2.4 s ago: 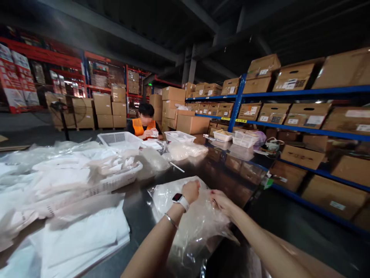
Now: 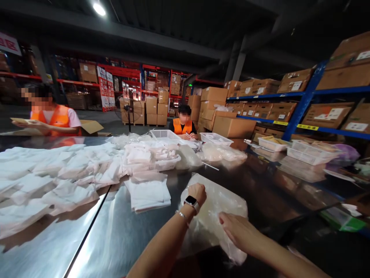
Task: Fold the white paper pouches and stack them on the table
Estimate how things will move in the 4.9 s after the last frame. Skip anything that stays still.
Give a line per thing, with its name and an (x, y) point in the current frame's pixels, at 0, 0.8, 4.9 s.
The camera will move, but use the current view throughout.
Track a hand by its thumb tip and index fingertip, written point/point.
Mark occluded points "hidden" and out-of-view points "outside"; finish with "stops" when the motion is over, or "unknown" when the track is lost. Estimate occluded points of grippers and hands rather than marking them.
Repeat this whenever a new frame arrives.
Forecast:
large clear plastic bag of translucent items: (213, 216) (212, 219) (209, 204)
left hand: (202, 190)/(202, 192) (211, 203)/(211, 202) (194, 221)/(201, 217)
right hand: (226, 226)/(220, 224) (220, 208)/(214, 210) (223, 237)/(222, 233)

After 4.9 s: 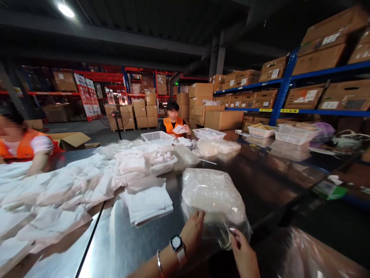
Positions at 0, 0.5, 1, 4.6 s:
large clear plastic bag of translucent items: (213, 202) (213, 203) (209, 195) (229, 192)
left hand: (199, 224)/(207, 218) (216, 248)/(213, 227) (202, 213)/(196, 188) (205, 180)/(210, 179)
right hand: (232, 235)/(230, 230) (228, 260)/(213, 233) (224, 205)/(226, 191) (232, 162)/(236, 167)

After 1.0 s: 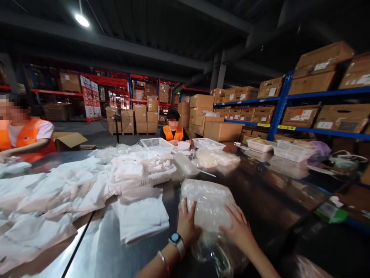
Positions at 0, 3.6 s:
large clear plastic bag of translucent items: (208, 212) (228, 210)
left hand: (199, 233)/(195, 203) (204, 194)/(208, 193)
right hand: (224, 225)/(226, 208) (232, 176)/(236, 182)

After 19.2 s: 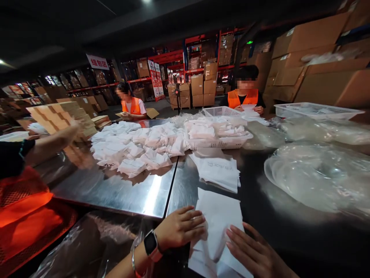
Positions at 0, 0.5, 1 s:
thin bunch of white paper pouches: (217, 232) (219, 230) (222, 221)
left hand: (199, 233)/(206, 231) (203, 246)/(213, 244) (196, 219)/(195, 234)
right hand: (240, 259)/(225, 247) (249, 264)/(233, 248) unknown

